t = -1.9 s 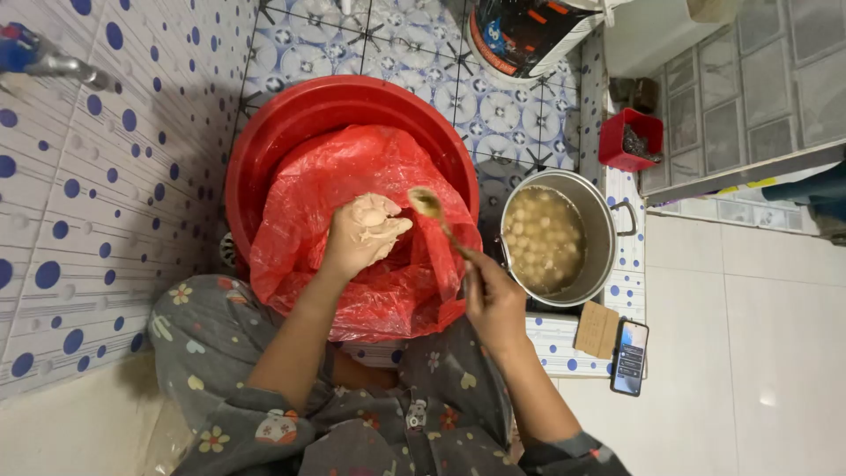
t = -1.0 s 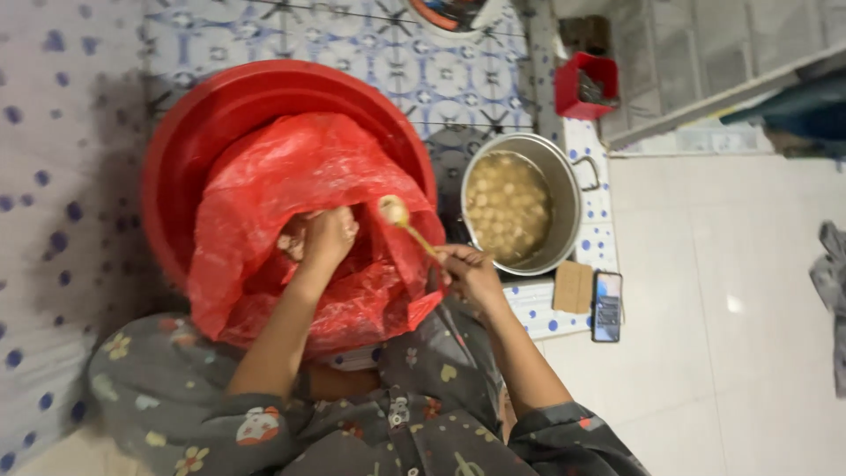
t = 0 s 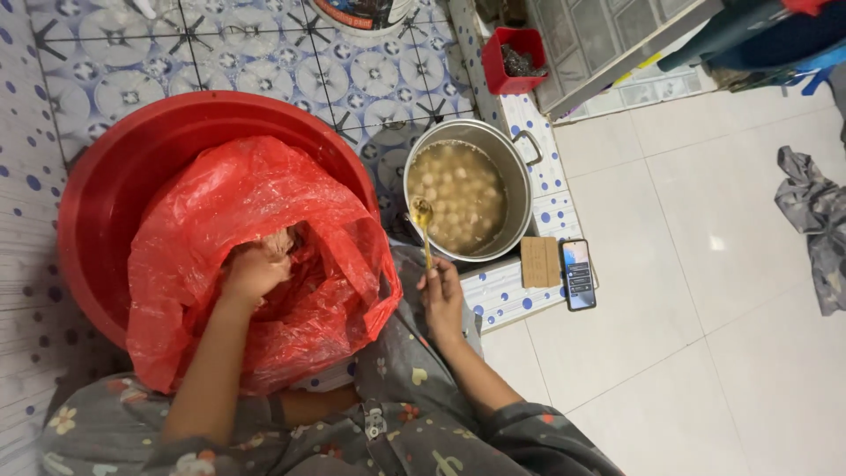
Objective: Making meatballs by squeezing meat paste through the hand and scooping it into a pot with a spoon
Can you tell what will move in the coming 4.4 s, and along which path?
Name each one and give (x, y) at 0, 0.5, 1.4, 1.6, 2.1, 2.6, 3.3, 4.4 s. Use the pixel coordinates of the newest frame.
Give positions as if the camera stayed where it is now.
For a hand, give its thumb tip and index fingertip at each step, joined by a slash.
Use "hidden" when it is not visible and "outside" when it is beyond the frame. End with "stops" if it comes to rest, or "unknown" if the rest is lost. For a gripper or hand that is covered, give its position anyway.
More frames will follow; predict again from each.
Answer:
gold spoon: (426, 234) (417, 235) (419, 237) (415, 234) (417, 233) (320, 245) (298, 274) (368, 266)
handful of meat paste: (272, 251) (252, 270) (256, 280) (254, 280) (260, 284) (247, 272) (263, 266) (268, 271)
left hand: (290, 265)/(281, 271) (261, 255)/(250, 253) (283, 259)/(267, 268) (258, 257)/(261, 267) (292, 270)/(273, 277) (287, 268)/(271, 248) (287, 270)/(281, 256) (280, 245)/(271, 249)
right hand: (435, 270)/(430, 259) (427, 266)/(421, 257) (427, 267)/(424, 257) (424, 265)/(421, 256) (428, 265)/(425, 257) (361, 279)/(344, 269) (340, 291)/(329, 287) (400, 284)/(395, 284)

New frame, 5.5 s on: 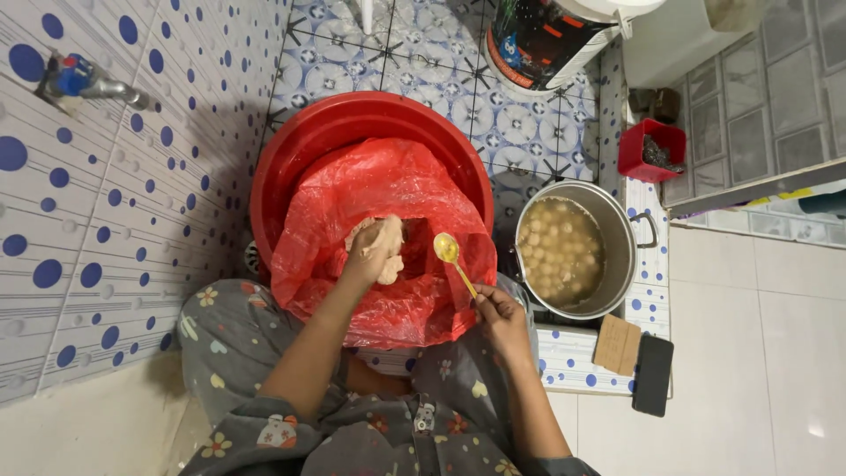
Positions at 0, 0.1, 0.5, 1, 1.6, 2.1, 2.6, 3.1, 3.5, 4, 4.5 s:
gold spoon: (457, 267) (457, 267) (454, 266) (455, 267) (458, 253) (426, 247) (538, 253) (551, 243) (432, 298) (446, 307) (442, 301)
handful of meat paste: (379, 241) (380, 241) (384, 241) (386, 243) (391, 235) (392, 242) (390, 239) (398, 238) (407, 252) (368, 246) (380, 245)
meatball: hidden hidden hidden hidden hidden (404, 235) (531, 231) hidden hidden hidden hidden
left hand: (397, 231)/(397, 236) (403, 232)/(400, 236) (413, 243)/(394, 253) (413, 246)/(401, 248) (423, 244)/(414, 228) (421, 239)/(415, 244) (416, 248)/(407, 247) (421, 236)/(401, 247) (434, 275)/(426, 257) (396, 245)/(380, 238) (399, 230)/(395, 236)
right hand: (478, 297)/(471, 288) (477, 297)/(470, 288) (476, 296)/(469, 287) (475, 295)/(469, 286) (481, 291)/(472, 274) (452, 284)/(440, 270) (551, 274)/(544, 279) (557, 277)/(556, 269) (454, 320)/(445, 309) (466, 337)/(460, 326) (456, 329)/(450, 317)

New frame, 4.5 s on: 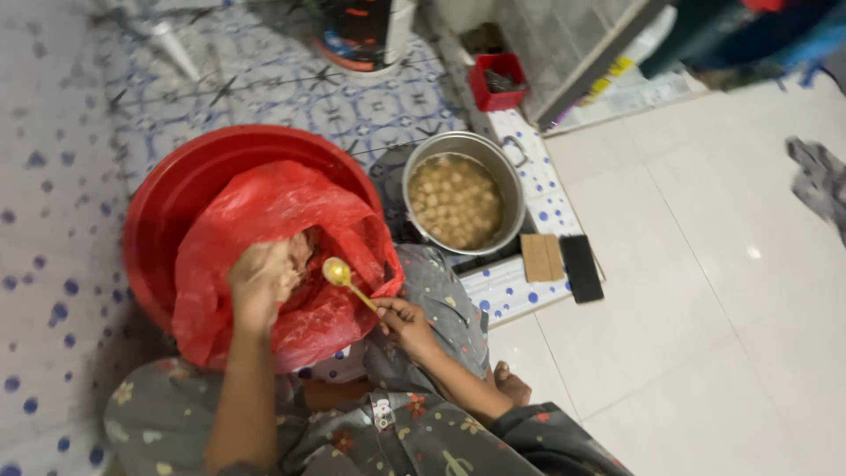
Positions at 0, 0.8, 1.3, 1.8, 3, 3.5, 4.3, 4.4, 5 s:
gold spoon: (354, 290) (351, 245) (299, 228) (392, 241) (315, 323) (423, 269) (364, 154) (333, 155) (288, 192)
handful of meat paste: (268, 266) (272, 247) (281, 244) (294, 256) (267, 295) (235, 275) (223, 263) (233, 255) (251, 234)
meatball: hidden hidden (283, 233) (371, 227) hidden hidden hidden hidden hidden
left hand: (281, 244)/(280, 252) (302, 237)/(292, 226) (308, 226)/(297, 241) (292, 259)/(292, 253) (305, 292)/(295, 282) (266, 267)/(252, 261) (265, 256)/(248, 266) (272, 249)/(254, 261) (282, 229)/(271, 240)
right hand: (377, 309)/(369, 301) (384, 275)/(373, 264) (342, 257)/(320, 244) (418, 260)/(411, 256) (343, 330)/(336, 329) (463, 310)/(456, 288) (414, 178)/(406, 168) (380, 173)/(372, 164) (334, 203)/(320, 196)

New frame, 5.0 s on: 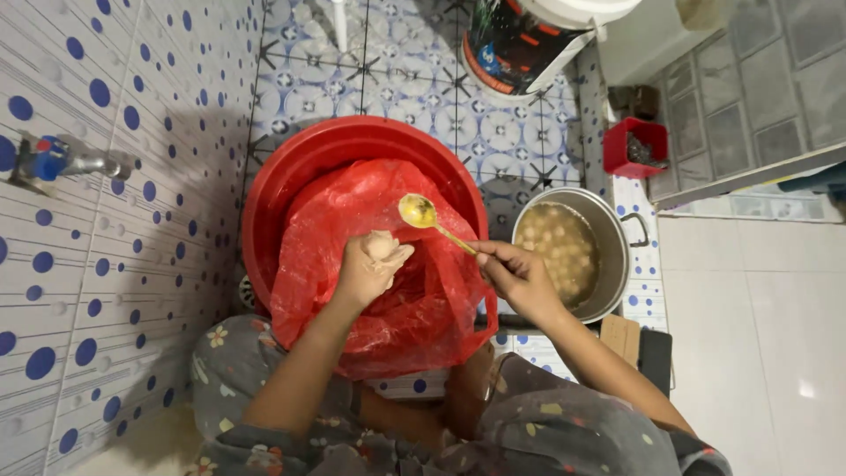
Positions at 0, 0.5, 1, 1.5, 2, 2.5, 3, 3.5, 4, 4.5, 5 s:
gold spoon: (440, 230) (437, 237) (437, 251) (521, 255) (592, 254) (529, 273) (447, 298) (435, 318) (441, 313) (465, 287) (465, 284)
handful of meat paste: (379, 250) (388, 241) (396, 253) (392, 260) (391, 264) (385, 265) (379, 269) (414, 282) (387, 268) (367, 251) (383, 261)
meatball: hidden hidden (407, 243) (508, 228) hidden hidden hidden hidden hidden hidden hidden
left hand: (409, 254)/(396, 261) (423, 253)/(411, 239) (424, 254)/(414, 256) (419, 263)/(407, 264) (418, 274)/(402, 278) (404, 270)/(389, 281) (403, 271)/(392, 280) (436, 290)/(429, 283) (404, 256)/(396, 253) (398, 251)/(385, 258) (417, 267)/(404, 269)
right hand: (482, 257)/(470, 246) (477, 273)/(463, 257) (475, 282)/(458, 266) (542, 282)/(540, 280) (594, 274)/(592, 258) (575, 277)/(574, 275) (471, 319)/(462, 316) (456, 328)/(444, 323) (474, 324)/(462, 320) (491, 308)/(481, 299) (491, 307)/(480, 298)

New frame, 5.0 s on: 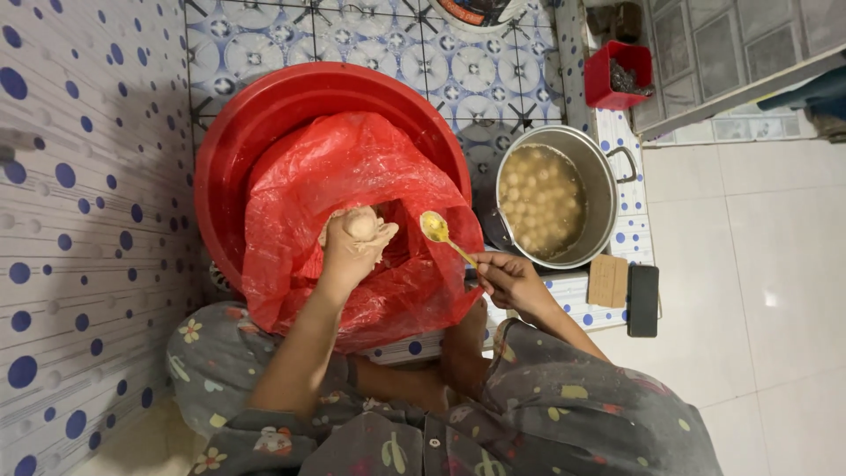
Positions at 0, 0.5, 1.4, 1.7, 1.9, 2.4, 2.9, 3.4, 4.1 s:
gold spoon: (451, 243) (451, 244) (435, 209) (430, 220) (430, 231) (536, 211) (547, 191) (441, 236) (411, 248)
handful of meat paste: (360, 227) (369, 223) (387, 219) (383, 224) (383, 229) (366, 227) (370, 228) (396, 211) (369, 212)
meatball: hidden hidden (388, 219) (390, 215) (406, 220) (525, 190) hidden hidden hidden
left hand: (397, 230)/(384, 235) (396, 232)/(387, 229) (421, 230)/(407, 220) (428, 222)/(416, 223) (411, 226)/(405, 223) (396, 227)/(386, 235) (400, 229)/(381, 241) (427, 220)/(415, 209) (334, 169)/(353, 203)
right hand: (481, 265)/(469, 256) (482, 265)/(469, 257) (480, 250)/(459, 230) (474, 256)/(455, 236) (465, 259)/(450, 250) (548, 232)/(542, 234) (554, 215)/(552, 204) (476, 250)/(463, 243) (443, 262)/(430, 257)

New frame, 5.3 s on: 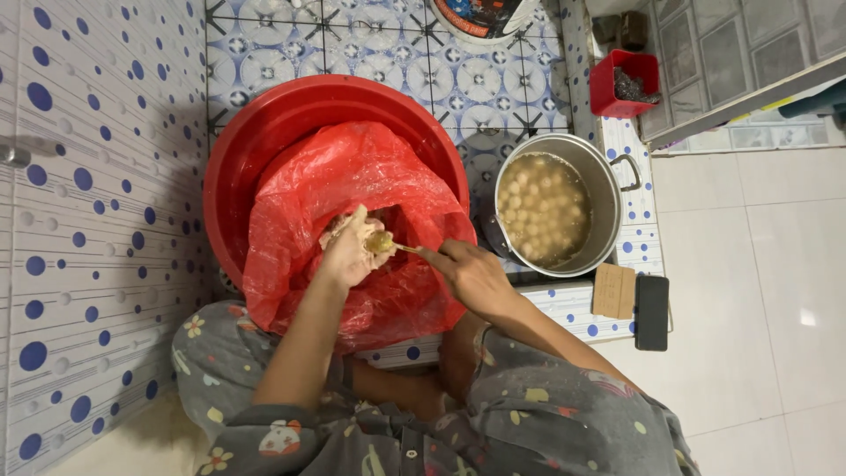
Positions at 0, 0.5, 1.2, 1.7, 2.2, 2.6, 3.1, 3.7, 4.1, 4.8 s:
gold spoon: (400, 247) (423, 224) (431, 220) (433, 220) (435, 217) (431, 214) (419, 225) (559, 236) (582, 224) (589, 212)
handful of meat paste: (361, 239) (357, 230) (369, 228) (369, 225) (366, 228) (376, 218) (378, 227) (360, 239) stops
left hand: (357, 205)/(378, 228) (366, 200)/(355, 223) (407, 231)/(398, 227) (379, 211)/(391, 225) (389, 233)/(380, 235) (407, 224)/(401, 218) (415, 233)/(406, 215) (382, 250)/(374, 248) (376, 250)/(368, 248) (373, 250)/(366, 249)
right hand: (444, 264)/(427, 254) (457, 253)/(444, 243) (462, 246)/(449, 233) (463, 246)/(450, 233) (466, 244)/(452, 229) (466, 244)/(449, 228) (456, 254)/(439, 241) (564, 262)/(561, 251) (587, 250)/(587, 243) (589, 240)/(591, 228)

